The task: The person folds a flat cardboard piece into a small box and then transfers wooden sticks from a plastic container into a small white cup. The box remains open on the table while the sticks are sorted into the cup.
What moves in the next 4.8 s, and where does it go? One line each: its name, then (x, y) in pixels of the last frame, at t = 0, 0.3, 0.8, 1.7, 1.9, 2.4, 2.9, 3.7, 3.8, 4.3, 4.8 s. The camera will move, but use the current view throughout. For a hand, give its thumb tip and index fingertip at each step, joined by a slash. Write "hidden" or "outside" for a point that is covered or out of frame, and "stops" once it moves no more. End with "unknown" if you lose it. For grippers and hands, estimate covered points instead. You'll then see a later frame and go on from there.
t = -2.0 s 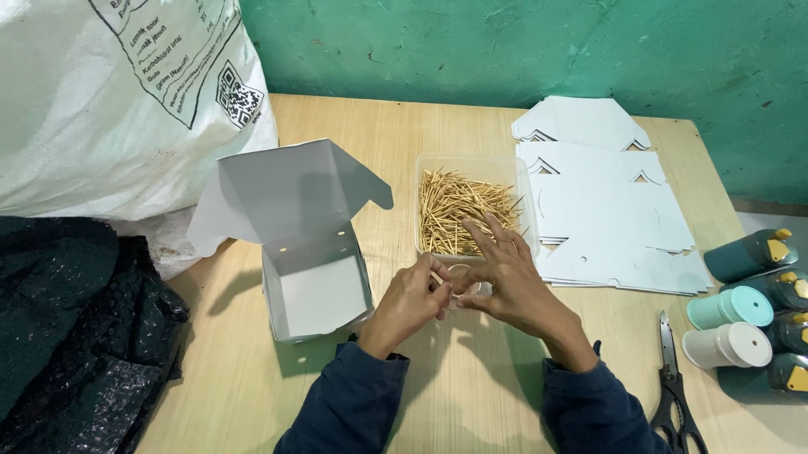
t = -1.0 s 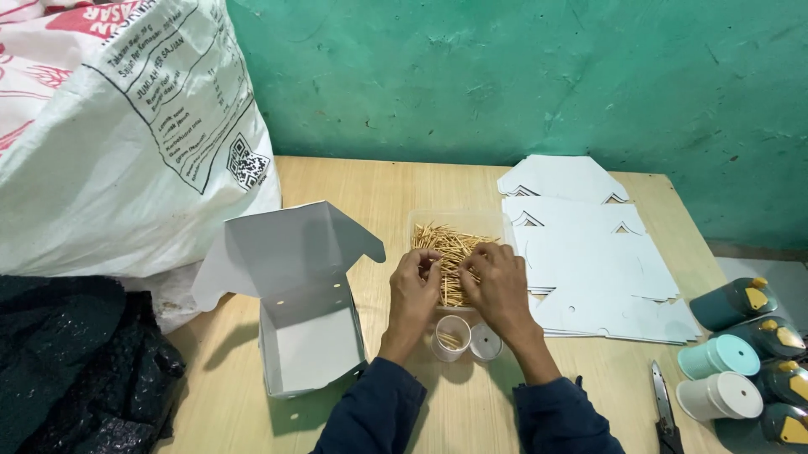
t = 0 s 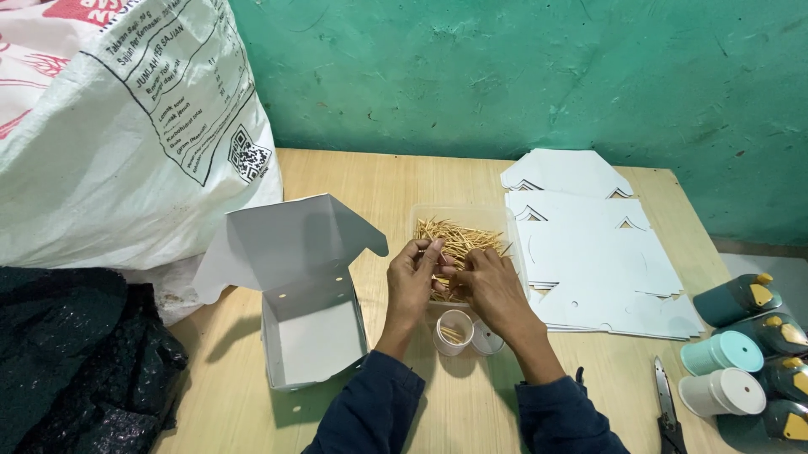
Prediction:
small bunch of wooden toothpicks: (437, 245) (441, 246) (466, 260) (458, 260) (459, 259) (467, 259) (466, 262) (464, 260) (464, 260) (464, 252) (467, 249)
left hand: (437, 242)/(441, 246) (446, 251)/(448, 244) (466, 268)/(468, 259) (459, 266)/(461, 264) (460, 264)/(463, 260) (465, 267)/(466, 260) (469, 266)/(468, 260) (468, 266)/(466, 259) stops
right hand: (456, 293)/(454, 293) (479, 262)/(477, 260) (473, 255)/(473, 250) (480, 267)/(481, 268) (480, 265)/(479, 261) (469, 264)/(466, 257) (489, 259)/(490, 254) (482, 266)/(487, 268) (488, 262)/(490, 263) (467, 263)/(464, 256) (463, 267)/(460, 262)

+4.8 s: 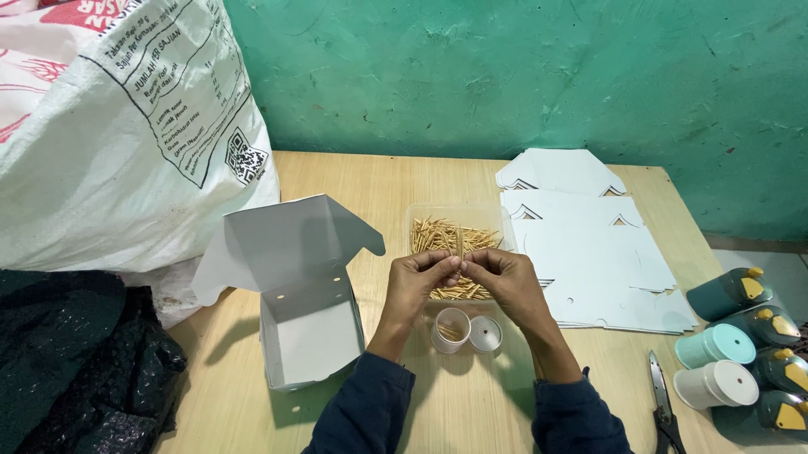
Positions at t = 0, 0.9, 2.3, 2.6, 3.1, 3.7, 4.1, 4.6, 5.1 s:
small bunch of wooden toothpicks: (460, 248) (474, 290) (447, 327) hidden hidden hidden hidden hidden hidden
left hand: (458, 259)/(458, 254) (473, 306)/(471, 301) (444, 294)/(450, 290) (453, 270)/(459, 268) (453, 264)/(461, 262) (453, 252)/(455, 262) (454, 255)/(456, 252) (451, 251)/(448, 240) (455, 252)/(456, 253)
right hand: (456, 266)/(453, 262) (481, 283)/(478, 273) (484, 284)/(484, 282) (474, 274)/(476, 271) (482, 272)/(481, 277) (473, 282)/(471, 279) (494, 269)/(494, 267) (474, 260)/(470, 256) (479, 282)/(477, 281)

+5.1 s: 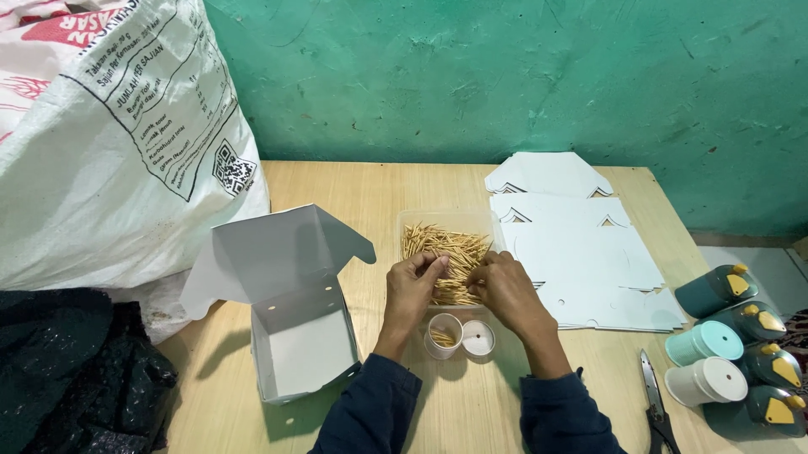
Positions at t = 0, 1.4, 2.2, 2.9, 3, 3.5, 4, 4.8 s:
small bunch of wooden toothpicks: (442, 259) (438, 256) (447, 260) (447, 261) (446, 260) (448, 264) (445, 282) (443, 329)
left hand: (446, 260)/(448, 260) (443, 260)/(443, 264) (447, 260)/(446, 266) (448, 264)/(446, 263) (448, 265)/(445, 266) (446, 264)/(441, 274) (451, 289)/(446, 297) (451, 331)/(448, 328)
right hand: (471, 288)/(470, 287) (454, 292)/(455, 291) (450, 272)/(448, 269) (450, 275)/(448, 273) (450, 275)/(448, 274) (446, 291)/(450, 272) (453, 318)/(447, 270) (439, 322)/(442, 315)

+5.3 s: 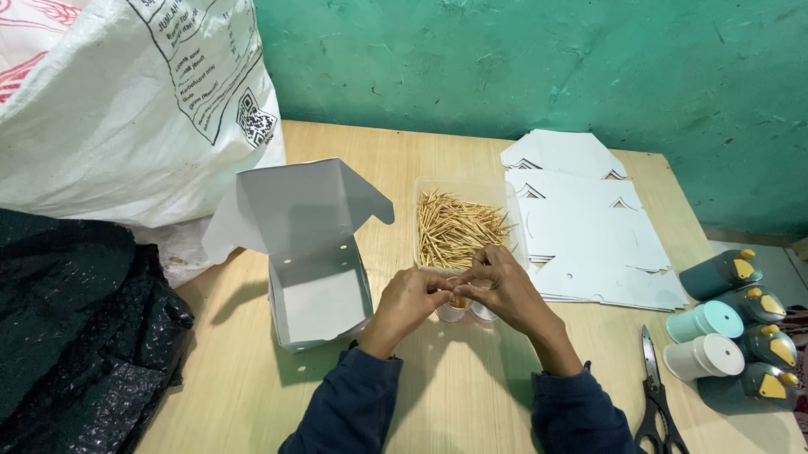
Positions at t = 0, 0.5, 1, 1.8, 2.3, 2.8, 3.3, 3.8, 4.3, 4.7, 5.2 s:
small bunch of wooden toothpicks: hidden hidden hidden (464, 222) (449, 218) (464, 225) (459, 224) (470, 225) (471, 225) (469, 223) (466, 220)
left hand: (452, 296)/(456, 289) (455, 256)/(459, 252) (460, 231)/(470, 225) (465, 225)/(466, 228) (456, 222)/(454, 220) (465, 228)/(465, 219) (464, 222)/(459, 223) (471, 227)/(466, 225) (475, 231)/(472, 227) (473, 230)/(470, 226) (470, 231)/(468, 221)
right hand: (455, 292)/(457, 288) (478, 258)/(483, 254) (466, 250)/(467, 247) (485, 224)/(482, 221) (469, 247)/(470, 247) (482, 232)/(481, 228) (476, 250)/(475, 249) (478, 226)/(477, 224) (480, 228)/(475, 218) (480, 244)/(479, 243) (500, 252)/(495, 251)

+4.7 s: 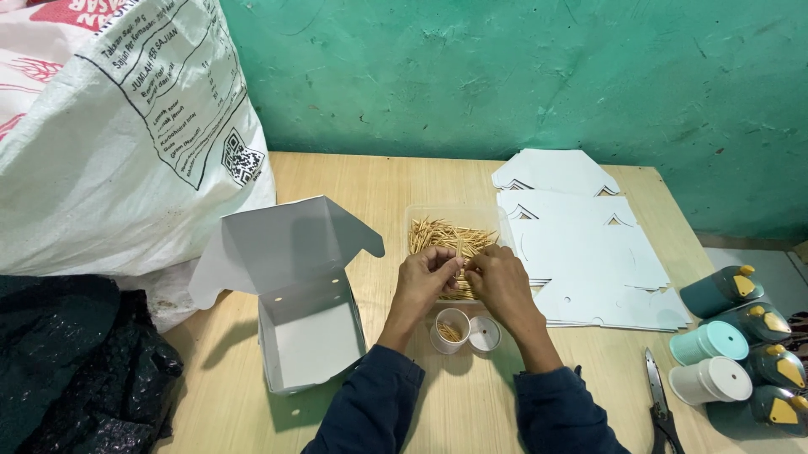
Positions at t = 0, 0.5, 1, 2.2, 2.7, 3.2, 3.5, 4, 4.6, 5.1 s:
small bunch of wooden toothpicks: (457, 255) (454, 251) (454, 251) (454, 250) (471, 259) (456, 302) (447, 318) (449, 323) (450, 325) hidden
left hand: (461, 262)/(458, 257) (458, 262)/(456, 251) (459, 260)/(457, 255) (458, 254)/(457, 255) (471, 271)/(470, 263) (458, 307)/(461, 298) (444, 313)/(449, 307) (439, 318)/(441, 314) (458, 271)/(463, 267) (451, 263)/(458, 258)
right hand: (470, 273)/(470, 272) (491, 281)/(486, 280) (479, 266)/(477, 258) (456, 275)/(459, 268) (477, 259)/(477, 244) (463, 295)/(463, 288) (452, 312)/(454, 309) (450, 323)/(450, 319) (466, 277)/(466, 273) (472, 267)/(469, 262)

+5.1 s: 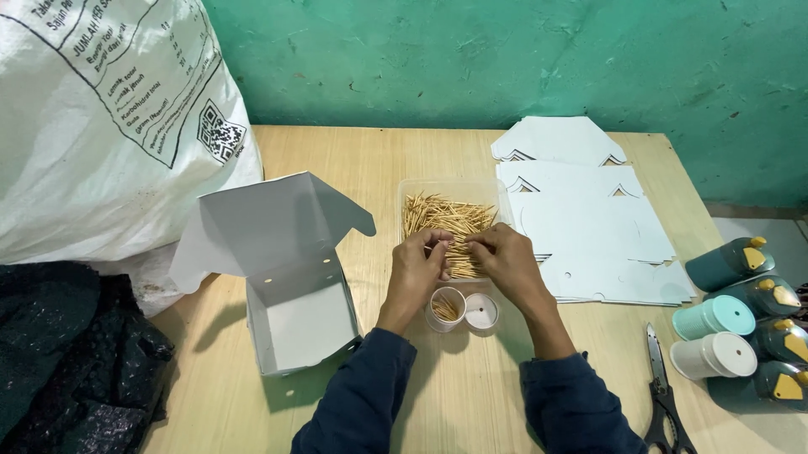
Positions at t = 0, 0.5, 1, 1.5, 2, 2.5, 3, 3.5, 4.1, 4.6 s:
small bunch of wooden toothpicks: hidden (456, 238) (434, 232) (431, 234) (452, 238) (448, 232) (441, 229) stops
left hand: (445, 245)/(453, 239) (455, 244)/(455, 233) (437, 226)/(439, 234) (441, 236)/(445, 223) (456, 243)/(456, 232) (449, 236)/(454, 230) (439, 229)/(451, 229) stops
right hand: (469, 248)/(465, 242) (477, 237)/(478, 208) (463, 243)/(462, 238) (474, 252)/(476, 253) (460, 241)/(458, 237) (463, 254)/(463, 250) (466, 256)/(466, 254) (468, 257)/(466, 255) (470, 256)/(470, 254) (491, 223)/(493, 221)

